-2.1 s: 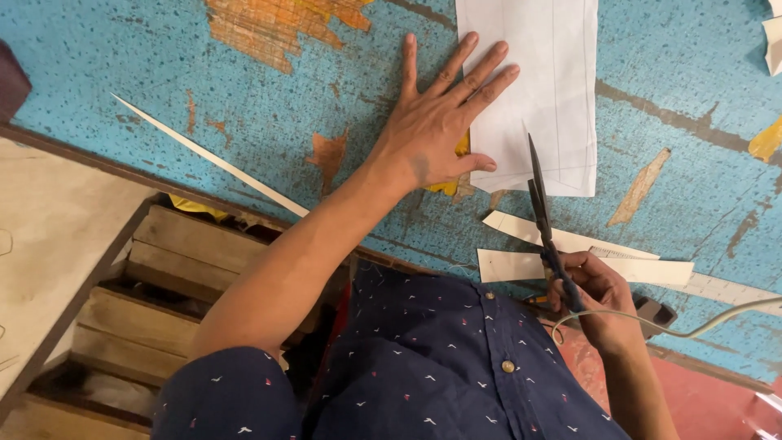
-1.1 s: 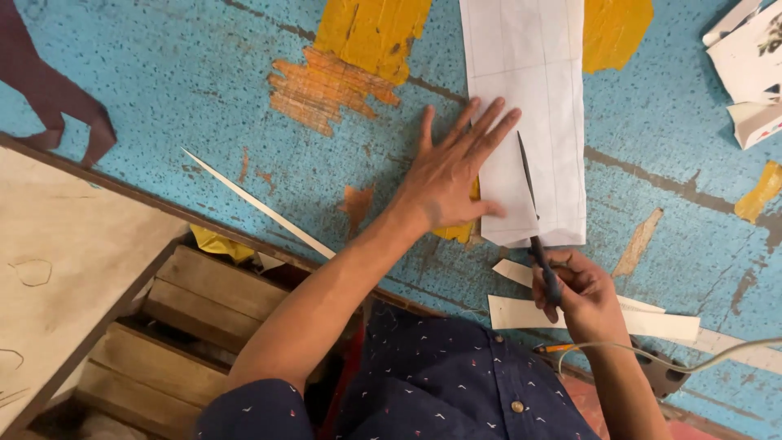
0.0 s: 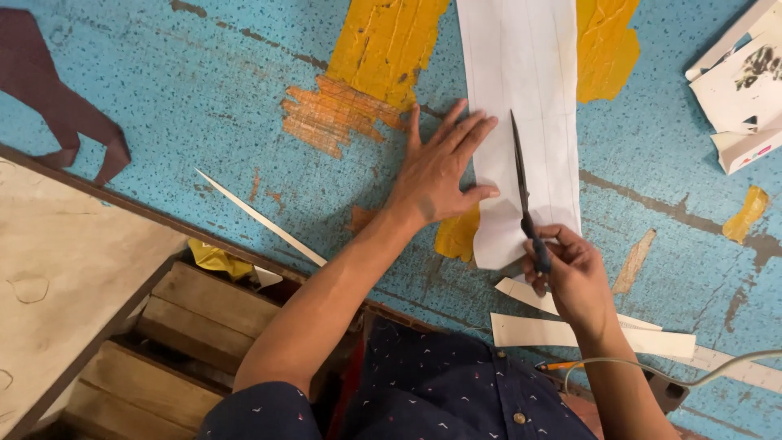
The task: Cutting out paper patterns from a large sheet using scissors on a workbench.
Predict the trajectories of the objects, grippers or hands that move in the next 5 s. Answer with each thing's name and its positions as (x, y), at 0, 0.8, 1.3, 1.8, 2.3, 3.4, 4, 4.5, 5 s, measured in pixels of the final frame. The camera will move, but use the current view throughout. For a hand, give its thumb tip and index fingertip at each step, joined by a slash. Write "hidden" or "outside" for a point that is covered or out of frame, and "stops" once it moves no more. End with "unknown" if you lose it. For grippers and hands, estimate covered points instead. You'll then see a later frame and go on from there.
large black tailor's scissors: (524, 202) (518, 172) (530, 211) (521, 148) (514, 110) (593, 181) (567, 137) (567, 139) (549, 126)
white paper pattern sheet with pencil lines: (520, 110) (520, 100) (516, 97) (518, 99) (511, 88) (557, 140) (532, 126) (530, 121) (528, 105)
left hand: (499, 185)/(493, 115) (490, 124)/(483, 64) (483, 66)/(479, 8) (486, 72)/(478, 13) (487, 73)/(478, 11) (455, 157)/(479, 99) (473, 164)/(486, 102) (474, 166)/(476, 96) (473, 164)/(476, 95)
right hand: (526, 242)/(525, 237) (517, 205)/(519, 204) (521, 210)/(519, 207) (521, 180)/(516, 171) (509, 140)/(510, 143) (627, 216)/(623, 216) (607, 174)/(594, 163) (606, 177)/(595, 171) (584, 163)/(574, 157)

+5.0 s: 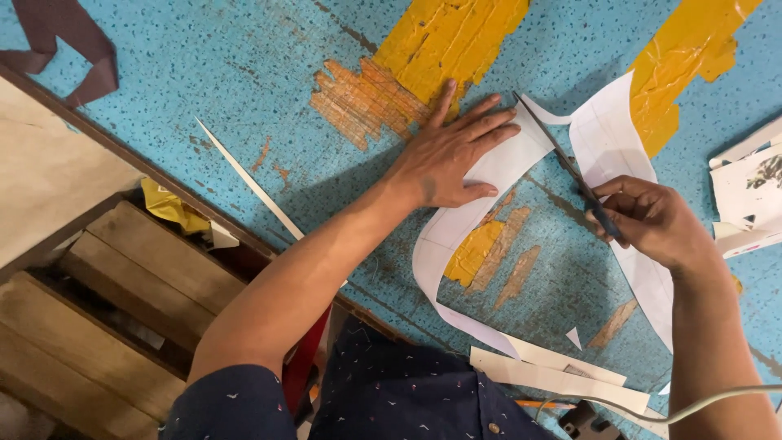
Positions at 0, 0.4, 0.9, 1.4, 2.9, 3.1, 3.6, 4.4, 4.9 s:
large black tailor's scissors: (574, 174) (592, 217) (563, 242) (559, 239) (566, 334) (553, 349) (561, 358) (556, 334) (553, 336)
white paper pattern sheet with pencil lines: (621, 169) (705, 224) (705, 224) (705, 224) outside outside (706, 162) (671, 176) (667, 177)
curved white paper strip: (430, 251) (370, 62) (427, 68) (419, 65) (455, 13) stops
left hand: (496, 192)/(518, 125) (458, 128)/(515, 112) (451, 161)/(527, 157) (455, 159)/(526, 158) (630, 166)/(642, 125) (602, 172)/(620, 131) (569, 241)/(601, 183) (562, 246)/(587, 187) (561, 252)/(588, 193)
right hand: (598, 218)/(590, 210) (607, 257)/(599, 251) (572, 282)/(568, 283) (564, 279)/(560, 280) (562, 383)/(560, 378) (555, 399)/(546, 392) (568, 408)/(548, 412) (549, 377)/(537, 369) (547, 378)/(538, 383)

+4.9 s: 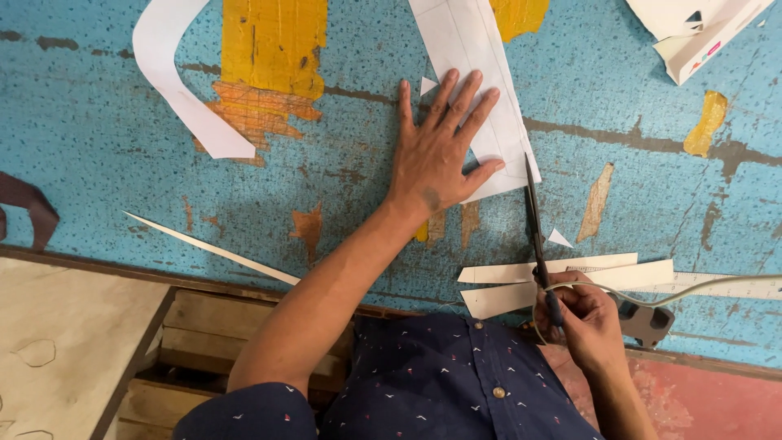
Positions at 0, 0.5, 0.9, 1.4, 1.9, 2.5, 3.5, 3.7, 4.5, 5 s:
large black tailor's scissors: (538, 247) (539, 243) (538, 237) (536, 226) (535, 225) (533, 207) (531, 182) (533, 179) (556, 191) (533, 188)
white paper pattern sheet with pencil lines: (467, 55) (471, 60) (475, 69) (482, 75) (488, 79) (491, 79) (496, 92) (499, 90) (500, 103) (497, 97)
left hand: (505, 162)/(496, 89) (507, 176)/(501, 101) (508, 185)/(504, 112) (508, 199)/(505, 125) (507, 160)/(500, 82) (503, 164)/(494, 86) (502, 114)/(500, 52) (500, 113)/(490, 37) (502, 122)/(495, 54) (500, 128)/(492, 56)
right hand: (545, 291)/(541, 299) (546, 289)/(546, 307) (544, 284)/(547, 299) (539, 276)/(538, 288) (540, 275)/(538, 281) (534, 255)/(534, 267) (531, 227)/(532, 230) (533, 226)/(535, 226) (595, 225)/(576, 213) (545, 231)/(545, 231)

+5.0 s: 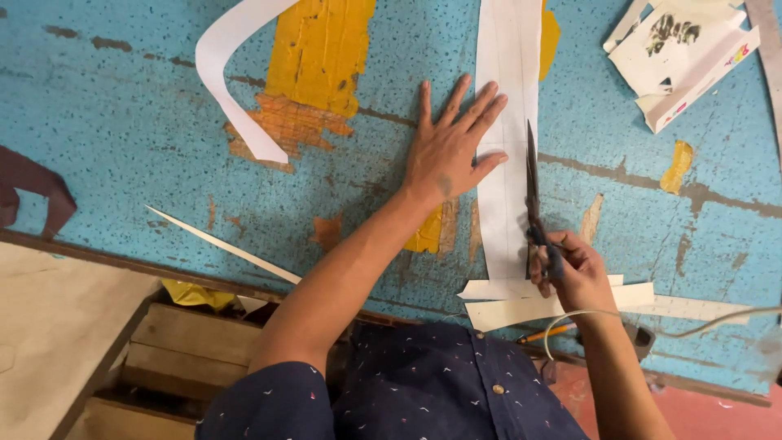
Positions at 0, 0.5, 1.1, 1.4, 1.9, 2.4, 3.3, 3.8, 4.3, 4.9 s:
large black tailor's scissors: (534, 210) (548, 213) (553, 222) (551, 247) (545, 226) (548, 214) (548, 208) (552, 192) (557, 172) (561, 148)
white paper pattern sheet with pencil lines: (510, 128) (532, 136) (533, 140) (532, 143) (528, 152) (529, 151) (532, 152) (532, 156) stops
left hand: (509, 155)/(506, 95) (532, 163)/(533, 101) (491, 201)/(531, 138) (489, 183)/(535, 157) (491, 184)/(531, 162) (496, 182)/(532, 161) (526, 116)/(539, 56) stops
right hand: (544, 249)/(543, 249) (549, 253)/(545, 255) (589, 255)/(555, 251) (554, 265)/(547, 260) (534, 266)/(536, 264) (535, 252)/(537, 248) (539, 249)/(539, 250) (543, 234)/(544, 235) (548, 216)/(548, 215) (552, 187)/(555, 189)

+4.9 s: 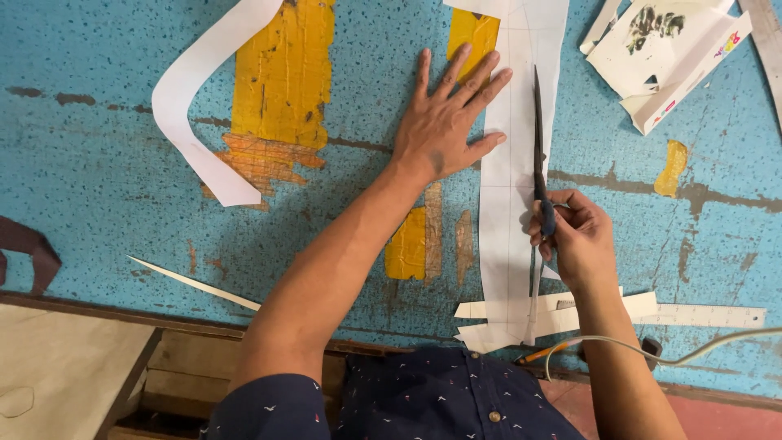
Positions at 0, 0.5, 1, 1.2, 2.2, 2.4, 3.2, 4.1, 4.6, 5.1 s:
large black tailor's scissors: (540, 165) (542, 167) (542, 149) (542, 135) (546, 102) (545, 97) (569, 210) (556, 235) (585, 243) (571, 258)
white paper pattern sheet with pencil lines: (510, 178) (511, 180) (508, 184) (507, 182) (507, 182) (506, 184) (441, 202) (397, 209) (405, 176) (404, 174)
left hand: (505, 136)/(510, 69) (514, 92)/(515, 28) (513, 96)/(514, 31) (514, 97)/(515, 32) (514, 99)/(515, 32) (514, 100)/(516, 33) (436, 138)/(511, 121) (423, 179)/(499, 162) (463, 226)/(421, 147) (370, 214)/(410, 172)
right hand: (535, 206)/(538, 208) (538, 207)/(541, 208) (541, 190)/(544, 190) (542, 178)/(544, 181) (555, 145)/(553, 148) (554, 137)/(556, 143) (590, 250)/(585, 247) (576, 277)/(569, 270) (597, 282)/(592, 282) (592, 300)/(584, 294)

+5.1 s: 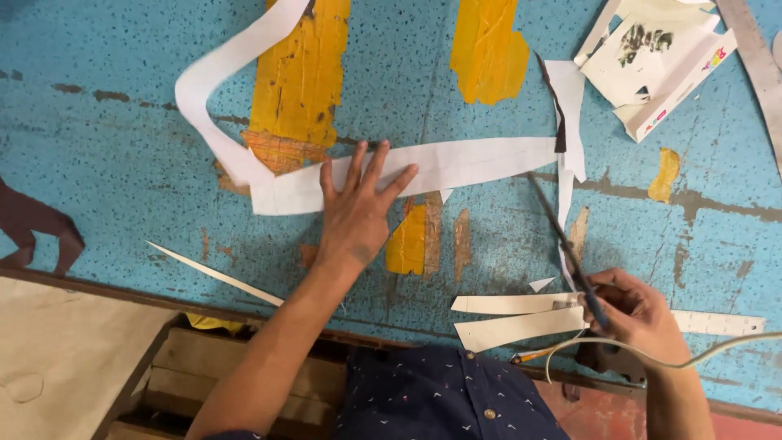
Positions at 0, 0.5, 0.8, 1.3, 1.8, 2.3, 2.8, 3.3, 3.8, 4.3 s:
large black tailor's scissors: (571, 257) (613, 267) (577, 287) (548, 286) (536, 273) (536, 274) (523, 250) (507, 231) (499, 212) (491, 207)
white paper pattern sheet with pencil lines: (409, 169) (436, 133) (433, 107) (445, 111) (446, 114) (446, 115) (443, 109) (443, 105) (443, 100) (448, 105)
left hand: (376, 206)/(415, 166) (462, 162)/(455, 137) (458, 163)/(446, 122) (472, 190)/(456, 129) (470, 191)/(454, 129) (469, 192)/(453, 129) (470, 193)/(450, 127) (471, 193)/(449, 125) (474, 197)/(452, 124) (451, 158)/(435, 102)
right hand: (591, 299)/(583, 293) (624, 307)/(621, 311) (601, 326)/(590, 329) (573, 324)/(571, 329) (560, 315)/(554, 311) (559, 318)/(553, 314) (540, 292)/(540, 287) (523, 274)/(521, 274) (513, 260)/(509, 252) (499, 252)/(496, 253)

